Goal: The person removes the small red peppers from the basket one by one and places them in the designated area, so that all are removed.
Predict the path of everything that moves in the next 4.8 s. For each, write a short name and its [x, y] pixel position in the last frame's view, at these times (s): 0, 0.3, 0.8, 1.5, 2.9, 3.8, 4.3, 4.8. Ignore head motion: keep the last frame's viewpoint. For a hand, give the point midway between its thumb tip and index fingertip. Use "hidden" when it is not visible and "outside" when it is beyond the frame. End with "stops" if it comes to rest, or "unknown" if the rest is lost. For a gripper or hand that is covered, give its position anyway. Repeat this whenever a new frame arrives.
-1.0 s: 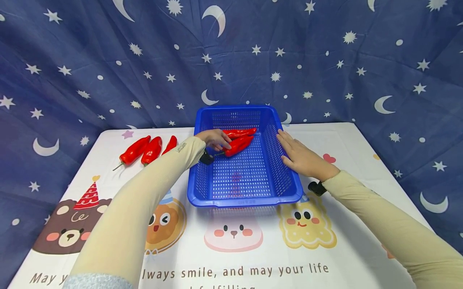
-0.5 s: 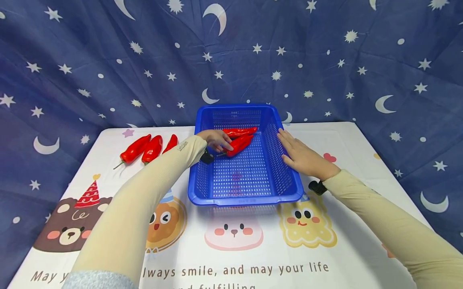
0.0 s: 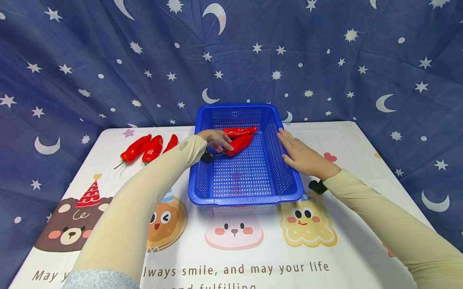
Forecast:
red pepper: [240, 144] [240, 144] [240, 144] [240, 145] [242, 147] [244, 142] [245, 137] [245, 132]
left hand: [232, 147] [231, 147] [231, 148] [231, 149] [232, 150] [232, 145] [234, 142] [234, 137]

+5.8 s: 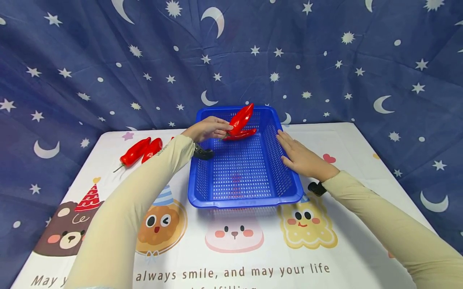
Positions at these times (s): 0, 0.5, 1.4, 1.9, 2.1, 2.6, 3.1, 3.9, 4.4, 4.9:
red pepper: [241, 120] [238, 119] [221, 119] [208, 121] [203, 122] [191, 122] [183, 121] [163, 126] [145, 132] [131, 143]
left hand: [231, 127] [228, 128] [211, 130] [199, 132] [195, 133] [184, 134] [176, 132] [157, 136] [142, 142] [129, 153]

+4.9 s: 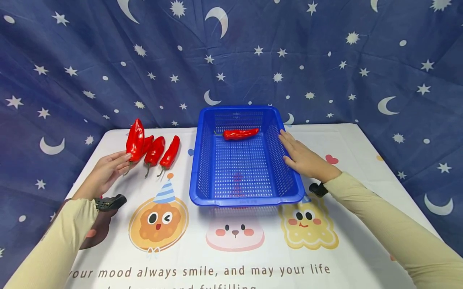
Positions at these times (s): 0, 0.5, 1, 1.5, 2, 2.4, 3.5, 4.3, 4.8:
red pepper: [135, 141] [121, 147] [120, 160] [125, 171] [125, 180] [124, 186] stops
left hand: [133, 151] [119, 156] [117, 171] [117, 183] [121, 191] [113, 197] [112, 197] [113, 197] [111, 190]

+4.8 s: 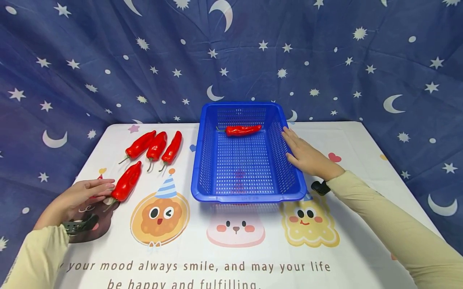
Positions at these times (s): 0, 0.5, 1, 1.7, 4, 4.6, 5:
left hand: [113, 185] [108, 169] [117, 151] [142, 139] [218, 123] [233, 119] [240, 115]

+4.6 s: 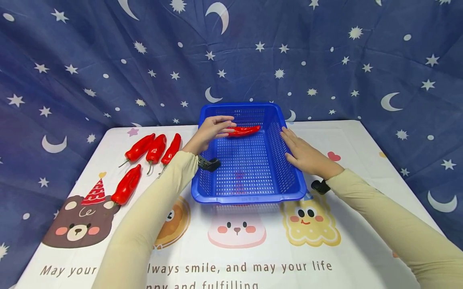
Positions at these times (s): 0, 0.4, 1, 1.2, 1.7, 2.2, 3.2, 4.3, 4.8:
left hand: [232, 120] [239, 116] [239, 113] [240, 114] [242, 117] [240, 119] [238, 128] [239, 134] [242, 135]

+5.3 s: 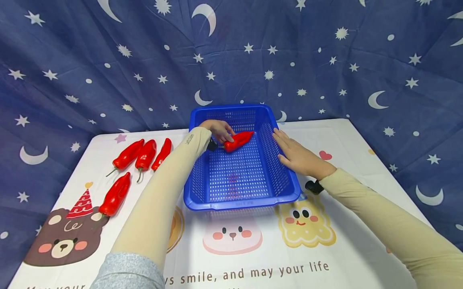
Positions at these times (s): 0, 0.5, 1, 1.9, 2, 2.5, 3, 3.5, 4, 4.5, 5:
red pepper: [239, 141] [239, 142] [239, 142] [242, 138] [243, 135] [244, 128] [241, 125] [235, 126] [230, 131] [224, 134] [215, 138]
left hand: [233, 139] [234, 142] [233, 143] [235, 140] [235, 138] [238, 131] [235, 130] [228, 132] [224, 137] [216, 139] [206, 145]

